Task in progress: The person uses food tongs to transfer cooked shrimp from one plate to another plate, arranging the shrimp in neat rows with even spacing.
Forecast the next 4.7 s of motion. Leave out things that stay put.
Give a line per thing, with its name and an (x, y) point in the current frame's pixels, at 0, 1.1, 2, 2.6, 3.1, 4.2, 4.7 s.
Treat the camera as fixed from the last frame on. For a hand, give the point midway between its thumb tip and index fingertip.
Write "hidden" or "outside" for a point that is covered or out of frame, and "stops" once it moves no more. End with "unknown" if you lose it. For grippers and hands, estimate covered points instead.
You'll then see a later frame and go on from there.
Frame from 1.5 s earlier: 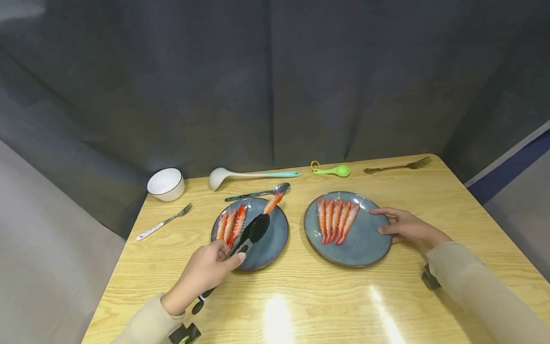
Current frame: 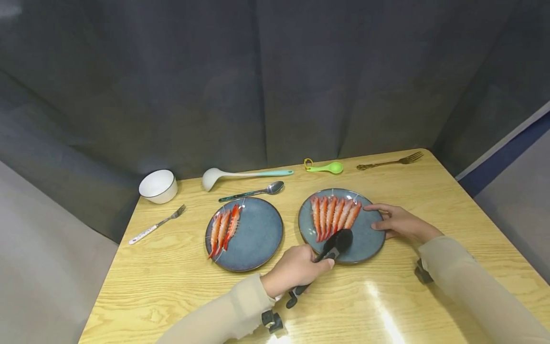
black-tipped food tongs: (323, 260) (320, 259) (332, 259) (307, 259) (323, 260) (269, 233) (214, 255)
left hand: (330, 266) (331, 263) (336, 257) (317, 256) (332, 256) (279, 235) (229, 256)

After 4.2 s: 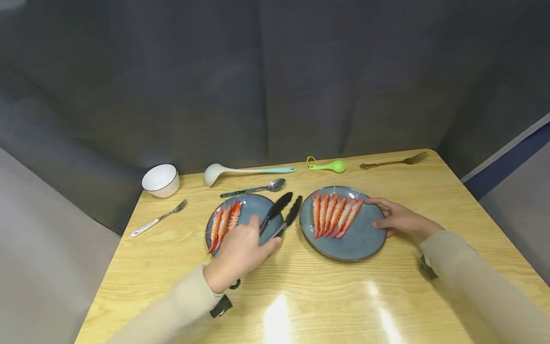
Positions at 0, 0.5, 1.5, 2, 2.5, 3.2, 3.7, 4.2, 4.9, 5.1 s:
black-tipped food tongs: (268, 230) (213, 251) (220, 254) (259, 243) (322, 243) (322, 245) (317, 243) (234, 245) (204, 257) (204, 258)
cooked shrimp: (233, 220) (233, 220) (252, 227) (294, 214) (359, 220) (361, 215) (359, 219) stops
left hand: (278, 233) (228, 252) (234, 257) (269, 247) (329, 246) (334, 245) (324, 248) (245, 250) (216, 261) (218, 260)

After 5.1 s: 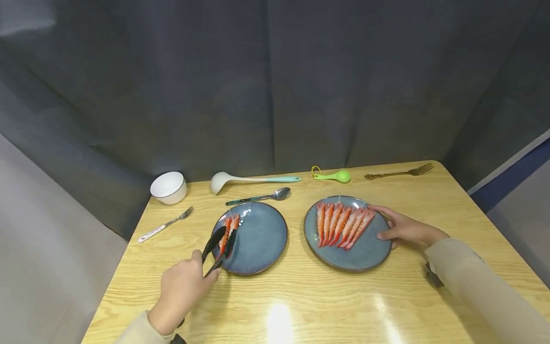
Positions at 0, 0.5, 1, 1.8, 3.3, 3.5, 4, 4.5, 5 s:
black-tipped food tongs: (209, 263) (212, 263) (218, 271) (220, 267) (329, 255) (330, 253) (326, 252) (289, 244) (212, 252)
cooked shrimp: (234, 229) (241, 237) (242, 236) (249, 238) (372, 227) (372, 226) (370, 226) (368, 231) (368, 231)
left hand: (222, 265) (226, 264) (231, 274) (232, 271) (336, 259) (339, 256) (337, 254) (299, 248) (228, 253)

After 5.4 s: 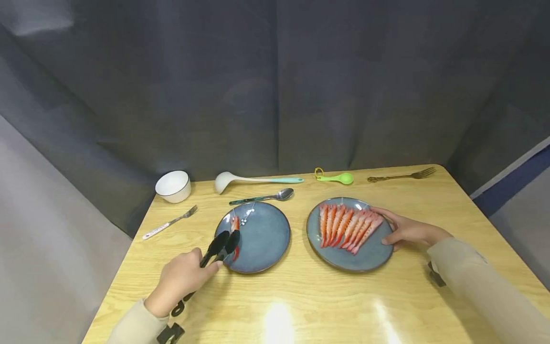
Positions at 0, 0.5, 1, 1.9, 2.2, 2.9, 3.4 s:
black-tipped food tongs: (209, 263) (215, 258) (267, 249) (342, 255) (343, 261) (327, 252) (182, 247)
cooked shrimp: (235, 236) (243, 232) (301, 221) (374, 236) stops
left hand: (222, 264) (228, 261) (280, 252) (356, 256) (356, 260) (332, 256) (194, 246)

